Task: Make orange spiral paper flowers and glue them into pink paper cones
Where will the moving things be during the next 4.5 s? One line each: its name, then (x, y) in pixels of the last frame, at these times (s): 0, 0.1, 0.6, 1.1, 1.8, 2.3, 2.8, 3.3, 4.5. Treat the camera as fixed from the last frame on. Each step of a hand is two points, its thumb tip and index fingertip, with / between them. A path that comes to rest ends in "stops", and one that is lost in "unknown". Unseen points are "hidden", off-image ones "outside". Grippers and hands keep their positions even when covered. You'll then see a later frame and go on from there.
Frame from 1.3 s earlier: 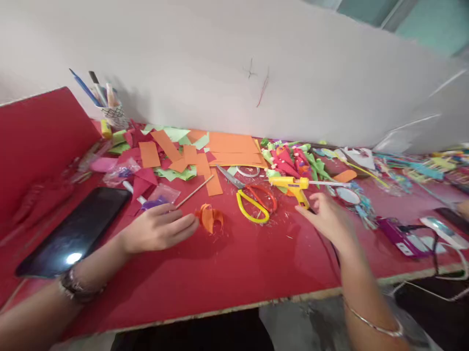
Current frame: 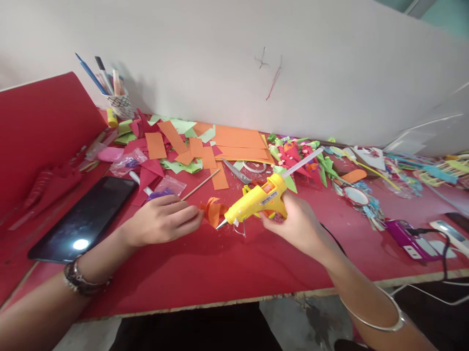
yellow hot glue gun: (260, 199) (260, 199) (258, 199) (258, 199) (258, 196) (258, 194) (258, 193) (258, 190) (256, 188)
right hand: (263, 213)/(267, 200) (264, 212)/(267, 199) (263, 211)/(266, 201) (264, 212)/(266, 203) (263, 208)/(265, 198) (260, 206)/(266, 198) (263, 205)/(266, 197) (262, 203)/(265, 194) (262, 200)/(264, 189)

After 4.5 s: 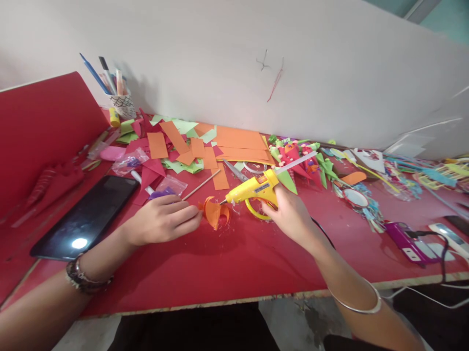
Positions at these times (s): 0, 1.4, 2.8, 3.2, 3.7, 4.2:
yellow hot glue gun: (257, 188) (309, 192) stops
orange spiral paper flower piece: (211, 212) (203, 203) (193, 213) (196, 214) (208, 232) (211, 235)
orange spiral paper flower piece: (224, 214) (224, 214) (214, 198) (220, 199) (223, 228) (222, 231)
left hand: (194, 215)/(196, 219) (188, 208)/(188, 212) (179, 215)/(180, 222) (182, 217)/(182, 225) (196, 232)/(199, 237) (200, 232)/(203, 238)
right hand: (263, 201)/(265, 190) (310, 207)/(318, 198) (220, 198)/(219, 195) (230, 198)/(220, 194) (231, 219)/(229, 222) (230, 226)/(231, 231)

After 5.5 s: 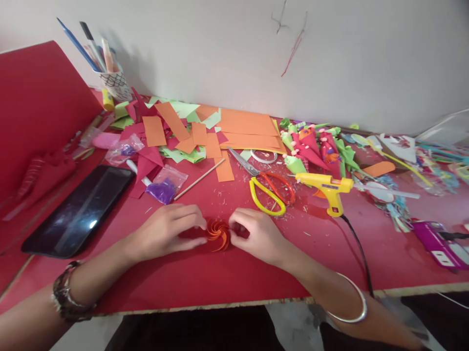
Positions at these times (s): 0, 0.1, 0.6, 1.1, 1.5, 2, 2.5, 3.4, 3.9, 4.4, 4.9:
left hand: (202, 237)/(202, 232) (205, 241)/(204, 235) (207, 239)/(207, 233) (205, 236)/(207, 233) (201, 231)/(205, 232) (206, 240)/(207, 237) (206, 238)/(210, 237) (205, 238)/(207, 237) (204, 238)/(207, 234) (202, 243)/(207, 240) (204, 242)/(205, 236)
right hand: (234, 232)/(234, 234) (234, 232)/(235, 236) (228, 237)/(229, 236) (229, 232)/(230, 237) (228, 233)/(227, 233) (228, 236)/(219, 232) (229, 236)/(220, 235) (229, 234)/(227, 228) (232, 232)/(232, 233) (231, 243)/(240, 251) (227, 242)/(229, 238)

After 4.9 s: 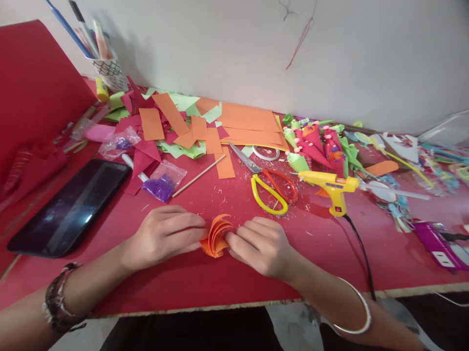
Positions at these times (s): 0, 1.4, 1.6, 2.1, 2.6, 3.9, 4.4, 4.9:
orange spiral paper flower piece: (218, 237) (214, 234) (217, 232) (221, 227) (221, 229) (216, 240) (219, 238) (226, 232)
left hand: (203, 243)/(204, 236) (205, 237)/(201, 233) (206, 237)/(204, 232) (202, 225)/(212, 218) (210, 242)/(212, 225) (202, 225)/(208, 229) (207, 227)/(215, 227) (211, 238)/(217, 231)
right hand: (227, 242)/(229, 238) (227, 241)/(229, 244) (231, 238)/(233, 244) (225, 247)/(241, 233) (225, 250)/(215, 206) (222, 269)/(211, 216) (216, 258)/(213, 222) (218, 246)/(216, 221)

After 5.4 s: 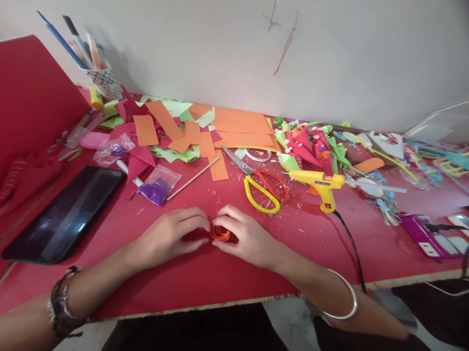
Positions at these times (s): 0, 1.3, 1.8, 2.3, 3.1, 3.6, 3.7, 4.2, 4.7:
orange spiral paper flower piece: (221, 232) (220, 221) (215, 224) (215, 230) (218, 237) (217, 226) stops
left hand: (205, 236)/(210, 233) (207, 227)/(210, 222) (207, 234)/(213, 216) (210, 250)/(211, 217) (214, 250)/(212, 225) (210, 229)/(204, 217) (209, 226)/(205, 218) (207, 223)/(207, 220) (208, 227)/(208, 226)
right hand: (214, 243)/(210, 231) (218, 233)/(214, 217) (215, 239)/(212, 216) (242, 225)/(211, 210) (229, 228)/(226, 229) (226, 227)/(238, 232) (226, 227)/(229, 223) (222, 228)/(215, 220) (222, 227)/(211, 220)

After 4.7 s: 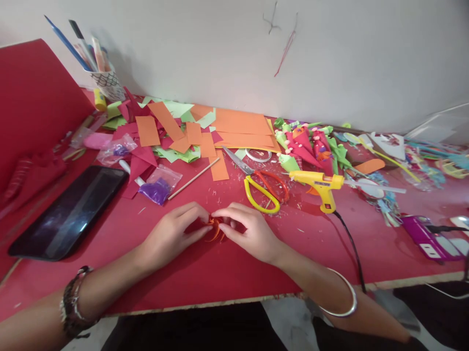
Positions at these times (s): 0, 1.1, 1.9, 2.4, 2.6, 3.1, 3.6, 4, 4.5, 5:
left hand: (208, 226)/(208, 225) (208, 223)/(206, 226) (209, 226)/(206, 224) (207, 227)/(209, 220) (204, 225)/(209, 220) (208, 225)/(216, 218) (210, 233)/(215, 225) (210, 229)/(214, 226) (206, 225)/(211, 225) (205, 224)/(210, 226)
right hand: (222, 227)/(212, 219) (220, 228)/(213, 226) (217, 232)/(212, 226) (219, 247)/(213, 210) (223, 243)/(210, 208) (216, 239)/(212, 217) (214, 238)/(209, 211) (213, 242)/(207, 210) (220, 235)/(209, 210) (211, 240)/(208, 210)

